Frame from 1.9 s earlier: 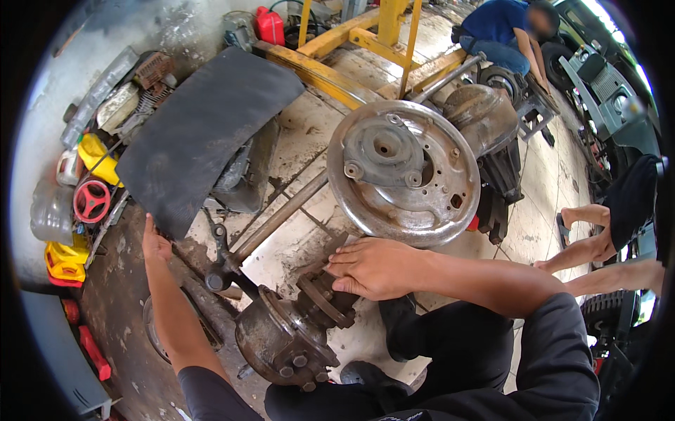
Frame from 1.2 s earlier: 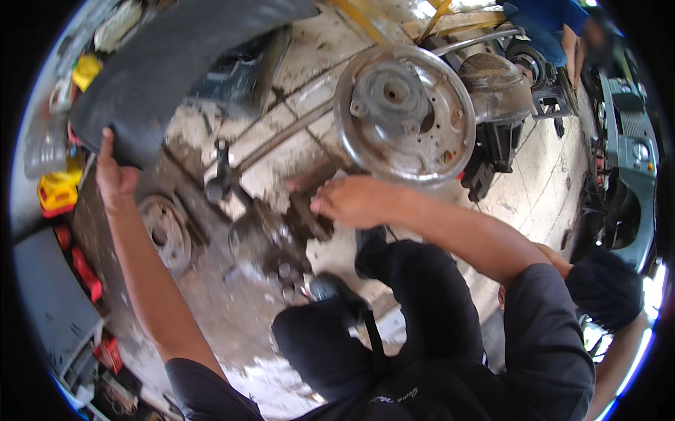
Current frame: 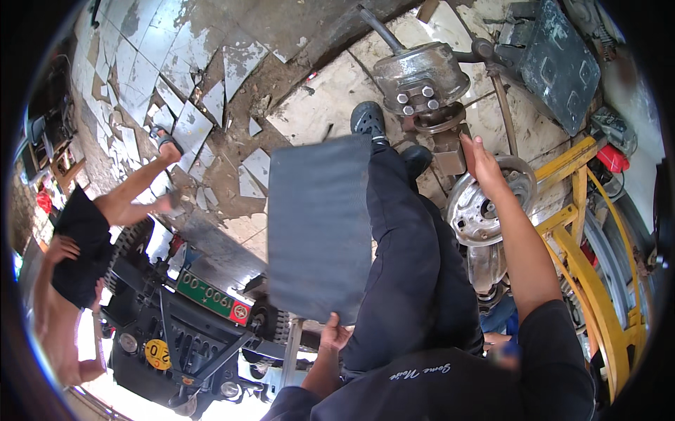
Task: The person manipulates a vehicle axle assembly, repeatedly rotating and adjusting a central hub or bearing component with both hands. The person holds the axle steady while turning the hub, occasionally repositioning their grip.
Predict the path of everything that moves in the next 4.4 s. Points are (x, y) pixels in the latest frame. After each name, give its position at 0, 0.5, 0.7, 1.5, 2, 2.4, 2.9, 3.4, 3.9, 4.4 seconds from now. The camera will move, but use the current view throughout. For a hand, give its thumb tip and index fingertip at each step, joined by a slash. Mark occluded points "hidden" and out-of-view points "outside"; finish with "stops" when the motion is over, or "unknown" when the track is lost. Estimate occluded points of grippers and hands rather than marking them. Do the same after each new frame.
black rubber mat: (320, 226) (302, 208) (375, 227) (375, 227) hidden hidden hidden hidden hidden hidden
reddish sandpaper piece: (467, 153) (462, 134) (460, 131) (465, 126) hidden hidden hidden hidden hidden hidden
left hand: (335, 312)/(346, 311) (304, 242)/(298, 236) (288, 183)/(290, 178) (355, 146)/(357, 141) (284, 111)/(289, 105) (368, 39)/(379, 12) (470, 110)/(481, 88) (456, 81)/(456, 48) (467, 95)/(463, 57) (473, 91)/(466, 57)
right hand: (478, 135)/(462, 136) (466, 146)/(463, 137) (464, 139)/(462, 131) (459, 145)/(462, 131) (458, 137)/(459, 128) (460, 128)/(454, 131) (464, 130)/(457, 130) (485, 142)/(473, 148) (464, 130)/(456, 133) (464, 140)/(458, 135)

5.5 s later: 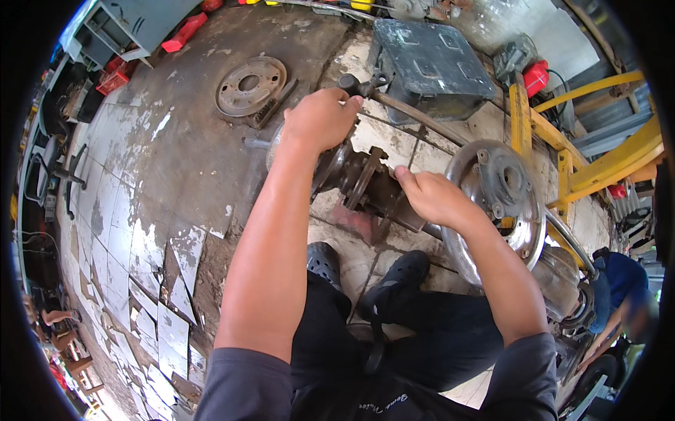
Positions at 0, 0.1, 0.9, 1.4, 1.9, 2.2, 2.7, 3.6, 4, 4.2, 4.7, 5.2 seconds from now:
round metal brake backing plate with hub flange: (498, 208) (498, 208) (498, 208) (490, 215) (500, 217) (525, 232) (528, 241) (533, 237) stops
reddish sandpaper piece: hidden hidden (548, 188) (533, 206) (542, 202) (560, 219) (567, 228) (411, 180) (410, 179) (415, 182) (412, 180) (413, 185)
left hand: (359, 101)/(342, 102) (360, 100)/(345, 102) (439, 163)/(417, 160) (447, 224)/(441, 236) (465, 221)/(455, 232) (497, 246)/(482, 253) (499, 259)/(487, 265) (353, 91)/(343, 91) (327, 101)/(312, 100) (335, 97)/(318, 95) (340, 102)/(322, 98) (338, 104)/(322, 100)
right hand: (398, 166)/(408, 193) (395, 166)/(404, 190) (582, 191)/(551, 196) (558, 201)/(539, 198) (567, 199)/(548, 203) (586, 216)/(570, 217) (591, 220)/(574, 223) (427, 177)/(422, 192) (416, 169)/(410, 190) (424, 168)/(416, 196) (427, 177)/(416, 187) (421, 188)/(421, 190)

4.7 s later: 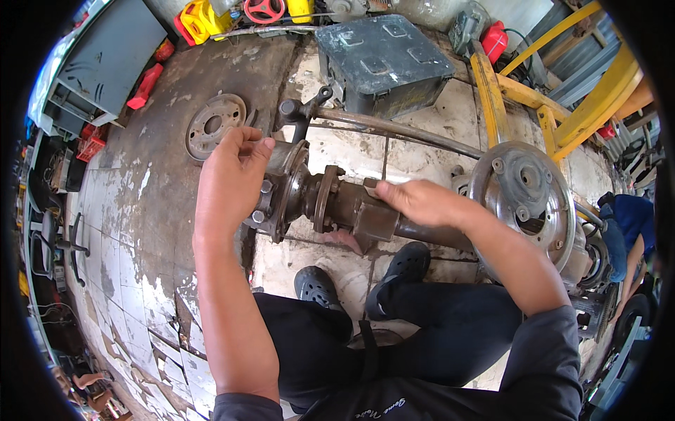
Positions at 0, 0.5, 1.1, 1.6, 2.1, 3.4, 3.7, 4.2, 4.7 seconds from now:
left hand: (271, 139)/(257, 138) (273, 139)/(261, 138) (276, 152)/(263, 149) (286, 162)/(257, 147) (286, 166)/(258, 146) (280, 171)/(265, 153) (278, 167)/(266, 147) (278, 165)/(265, 148) unknown
right hand: (383, 185)/(383, 193) (382, 197)/(388, 196) (373, 190)/(391, 206) (365, 186)/(386, 206) (350, 184)/(360, 189) (348, 193)/(356, 201) (352, 190)/(358, 192) (353, 185)/(366, 197) (359, 183)/(386, 208)

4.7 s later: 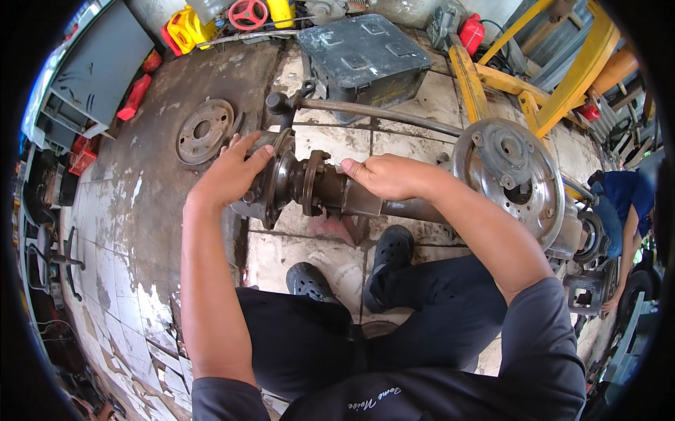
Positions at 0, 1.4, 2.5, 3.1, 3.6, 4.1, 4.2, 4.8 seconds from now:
right hand: (345, 162)/(373, 188) (344, 164)/(371, 184) (339, 171)/(344, 175) (327, 173)/(335, 182) (330, 166)/(342, 183) (337, 160)/(357, 181) (337, 159)/(358, 179) (343, 158)/(363, 182)

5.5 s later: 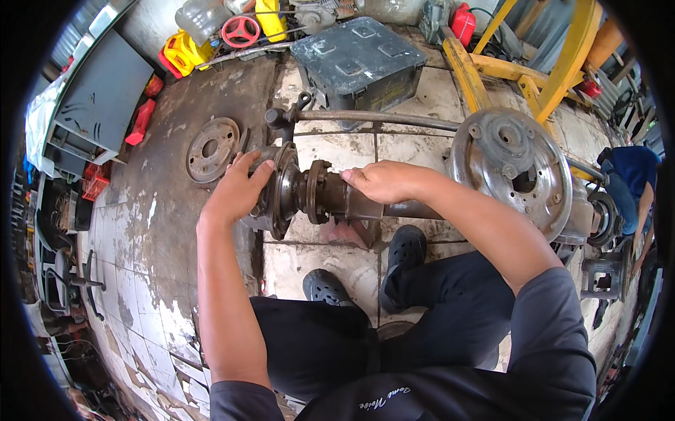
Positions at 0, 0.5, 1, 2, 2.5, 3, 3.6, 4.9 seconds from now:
right hand: (343, 171)/(364, 188) (346, 169)/(371, 191) (357, 165)/(388, 190) (355, 172)/(386, 191) (349, 179)/(357, 182) (351, 180)/(358, 182) (347, 179)/(353, 179) (347, 180)/(356, 186)

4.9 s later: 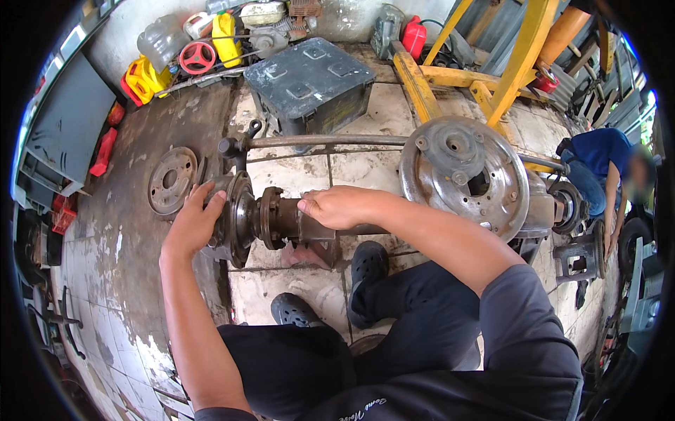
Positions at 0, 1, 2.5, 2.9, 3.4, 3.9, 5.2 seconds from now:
right hand: (299, 204)/(309, 209) (289, 205)/(297, 209) (293, 193)/(324, 211) (290, 192)/(322, 210) (301, 194)/(331, 212) (306, 193)/(336, 208) (292, 204)/(304, 210)

